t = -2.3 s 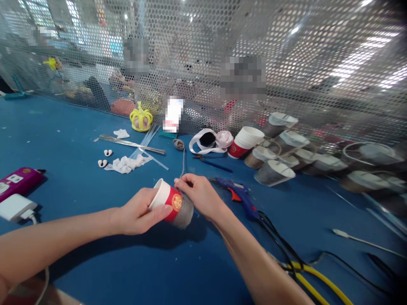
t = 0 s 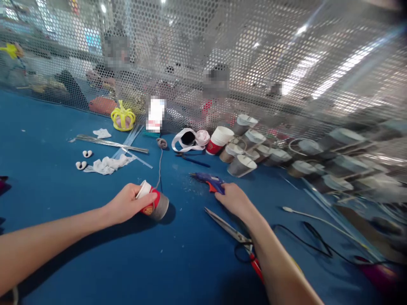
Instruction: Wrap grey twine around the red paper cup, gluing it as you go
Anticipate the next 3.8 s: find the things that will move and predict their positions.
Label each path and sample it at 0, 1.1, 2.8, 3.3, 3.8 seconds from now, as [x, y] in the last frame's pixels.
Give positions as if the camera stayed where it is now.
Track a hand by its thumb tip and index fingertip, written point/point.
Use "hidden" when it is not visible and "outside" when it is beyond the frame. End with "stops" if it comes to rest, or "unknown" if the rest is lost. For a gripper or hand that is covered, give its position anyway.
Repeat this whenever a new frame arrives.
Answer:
red paper cup: [153, 202] [149, 192] stops
blue hot glue gun: [212, 182] [191, 205] [186, 214] [191, 208] [191, 201]
left hand: [157, 195]/[147, 208] [150, 183]/[148, 198] [151, 183]/[147, 198] stops
right hand: [217, 190]/[219, 191] [184, 208]/[185, 215] [183, 217]/[185, 224] [184, 213]/[184, 216] [186, 205]/[188, 215]

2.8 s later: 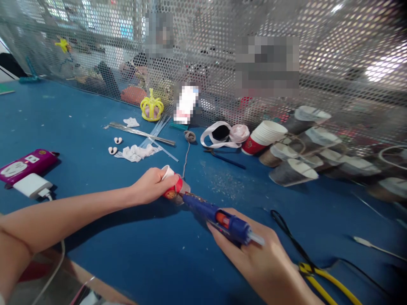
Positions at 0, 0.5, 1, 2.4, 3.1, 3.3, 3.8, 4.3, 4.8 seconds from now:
blue hot glue gun: [220, 220] [225, 214] [228, 206] [231, 208] [226, 212] [221, 218] [217, 221] [219, 220] [231, 207]
right hand: [213, 222]/[214, 230] [214, 217]/[213, 220] [218, 209]/[219, 221] [213, 212]/[225, 229] [213, 216]/[215, 222] [211, 219]/[212, 226] [212, 222]/[211, 229] [212, 221]/[212, 227] [217, 211]/[224, 227]

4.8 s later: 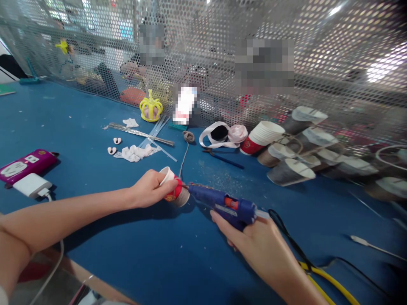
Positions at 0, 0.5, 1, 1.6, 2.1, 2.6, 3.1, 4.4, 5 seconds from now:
red paper cup: [175, 188] [174, 186] [175, 187] [178, 189] [180, 194] [181, 199] [179, 197] [181, 202] [183, 203]
blue hot glue gun: [228, 206] [219, 214] [255, 189] [248, 185] [253, 193] stops
grey twine: [184, 158] [184, 158] [184, 158] [184, 158] [184, 160] [185, 163] [204, 168] [204, 170] [196, 171]
left hand: [177, 181]/[169, 197] [176, 177]/[175, 191] [176, 179]/[168, 196] [176, 189]/[169, 204] [177, 194]/[171, 208] [179, 202]/[167, 213] [182, 187]/[176, 199] [184, 192]/[177, 206] [181, 201]/[166, 213]
right hand: [214, 210]/[221, 226] [210, 218]/[210, 224] [232, 196]/[237, 208] [244, 180]/[249, 189] [183, 174]/[181, 178] [187, 173]/[175, 188] [202, 164]/[201, 174] [205, 163]/[205, 174] [194, 171]/[195, 183]

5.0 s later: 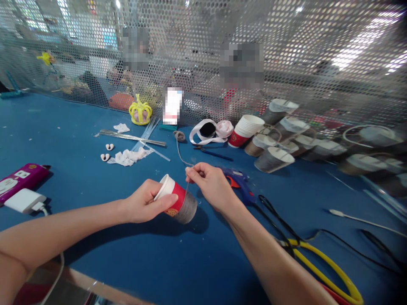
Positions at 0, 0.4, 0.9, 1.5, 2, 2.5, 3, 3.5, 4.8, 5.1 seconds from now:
red paper cup: [177, 199] [177, 200] [177, 200] [175, 198] [178, 187] [173, 192] [173, 194] [170, 188] stops
blue hot glue gun: [238, 182] [238, 182] [238, 182] [238, 182] [238, 182] [238, 182] [238, 182] [235, 177] [215, 205] [214, 208]
grey twine: [187, 168] [185, 168] [180, 167] [177, 165] [173, 156] stops
left hand: [176, 197]/[163, 210] [175, 198]/[162, 211] [175, 198]/[159, 211] [172, 182]/[171, 198] [172, 192]/[171, 204] [177, 179]/[176, 190] [179, 186]/[174, 194] [174, 181]/[170, 191] [173, 175]/[175, 188] [173, 175]/[174, 188]
right hand: [186, 168]/[188, 179] [184, 171]/[186, 182] [178, 177]/[185, 188] [176, 179]/[181, 190] [191, 161]/[184, 178] [179, 200]/[178, 180] [210, 170]/[188, 173] [240, 189]/[242, 190] [206, 213]/[210, 221] [205, 215]/[209, 222]

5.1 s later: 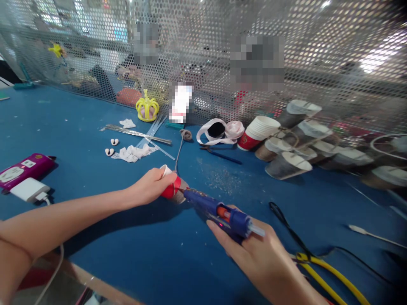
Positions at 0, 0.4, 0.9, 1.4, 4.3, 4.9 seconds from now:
blue hot glue gun: [221, 213] [221, 216] [219, 216] [218, 216] [226, 202] [225, 206]
right hand: [209, 220]/[213, 227] [208, 222]/[215, 231] [210, 221]/[208, 221] [211, 223]/[208, 222] [211, 210]/[218, 223] [210, 213]/[214, 223]

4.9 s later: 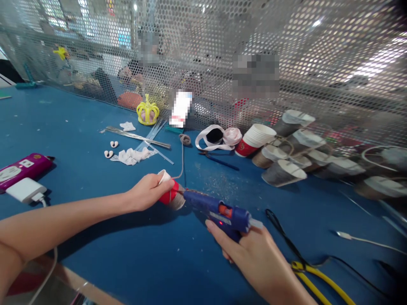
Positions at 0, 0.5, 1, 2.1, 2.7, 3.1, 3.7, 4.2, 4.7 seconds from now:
red paper cup: [172, 191] [173, 191] [173, 191] [176, 198] [178, 200] [178, 200] [177, 196] [171, 181] [171, 182]
blue hot glue gun: [221, 212] [234, 204] [242, 182] hidden [241, 190] stops
grey twine: [182, 162] [182, 162] [182, 162] [198, 168] [192, 169] [186, 168] [183, 164] [180, 157] [180, 157]
right hand: [206, 219]/[211, 229] [216, 212]/[217, 222] [236, 182]/[241, 193] [197, 161]/[195, 170] [189, 170]/[190, 181] [184, 176]/[187, 188] [186, 172]/[189, 186] [183, 187]/[185, 182] [182, 188]/[186, 185]

